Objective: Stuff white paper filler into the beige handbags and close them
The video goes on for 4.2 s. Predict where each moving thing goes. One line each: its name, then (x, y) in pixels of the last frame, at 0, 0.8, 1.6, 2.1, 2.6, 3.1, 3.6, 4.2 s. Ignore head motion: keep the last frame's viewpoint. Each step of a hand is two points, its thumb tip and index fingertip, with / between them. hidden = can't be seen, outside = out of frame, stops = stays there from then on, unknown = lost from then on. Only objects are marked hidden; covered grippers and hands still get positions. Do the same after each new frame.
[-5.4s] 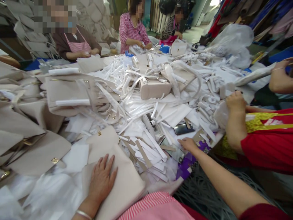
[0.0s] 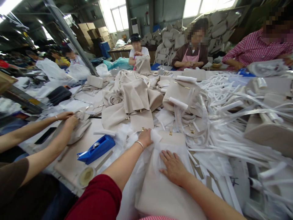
thin white foam sheet: (170, 153) (173, 157) (171, 157) (174, 158) (172, 155) (167, 150) (170, 159) (168, 158)
narrow white foam strip: hidden hidden hidden hidden (162, 125) (162, 124) (170, 118) (163, 142)
left hand: (154, 141)/(151, 131) (157, 150)/(158, 143) (178, 162)/(179, 155) (176, 170)/(177, 157) (177, 173)/(178, 159) stops
right hand: (161, 170)/(160, 154) (160, 168)/(161, 153) (161, 168)/(160, 154) (178, 170)/(179, 156) (184, 154)/(182, 147) (164, 129)/(165, 129) (170, 114)/(167, 116) (169, 142)/(167, 142)

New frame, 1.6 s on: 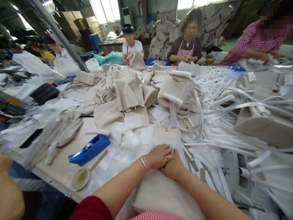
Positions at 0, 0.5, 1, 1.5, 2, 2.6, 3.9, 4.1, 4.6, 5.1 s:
beige handbag with gold clasp: (165, 178) (165, 178) (165, 178) (165, 178) (165, 178) (165, 178) (165, 178) (165, 178) (168, 176) (169, 184)
thin white foam sheet: (167, 153) (169, 153) (164, 150) (158, 144) (161, 152) (160, 153) (162, 156) (162, 157) (164, 157) (164, 172)
narrow white foam strip: hidden hidden (157, 122) (157, 120) (165, 113) (159, 138) (159, 146) (166, 148) (170, 148) hidden
left hand: (173, 158)/(175, 151) (172, 165)/(173, 152) (173, 168)/(174, 154) (172, 167)/(173, 153) (172, 166)/(173, 153) (172, 167)/(173, 153) (172, 171)/(173, 157) (172, 171)/(173, 157) (172, 171)/(173, 157) (170, 175)/(172, 161)
right hand: (157, 164)/(156, 150) (173, 165)/(174, 151) (180, 149)/(178, 142) (159, 125)/(161, 125) (165, 110)/(163, 111) (165, 138)/(163, 138) (165, 148)/(162, 150) (167, 138)/(164, 138) (164, 131)/(168, 130) (167, 154)/(171, 160)

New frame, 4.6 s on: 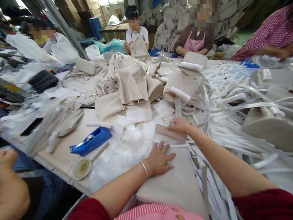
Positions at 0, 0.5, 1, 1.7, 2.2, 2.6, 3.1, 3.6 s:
beige handbag with gold clasp: (170, 173) (171, 186) (169, 201) (170, 205) (168, 204) (167, 201) (170, 211) (170, 209)
thin white foam sheet: (171, 156) (172, 173) (157, 209) stops
left hand: (175, 168)/(176, 155) (172, 173)/(175, 158) (159, 170)/(151, 150) (155, 173)/(152, 161) (155, 174)/(152, 162) (156, 168)/(153, 161) (159, 168)/(152, 159) (161, 165)/(154, 161)
right hand: (168, 127)/(171, 127) (171, 151)/(174, 157) (170, 161)/(176, 166) (170, 170)/(171, 175) (169, 170)/(169, 175) (172, 179)/(165, 170) (170, 173)/(170, 177) (175, 183)/(170, 174)

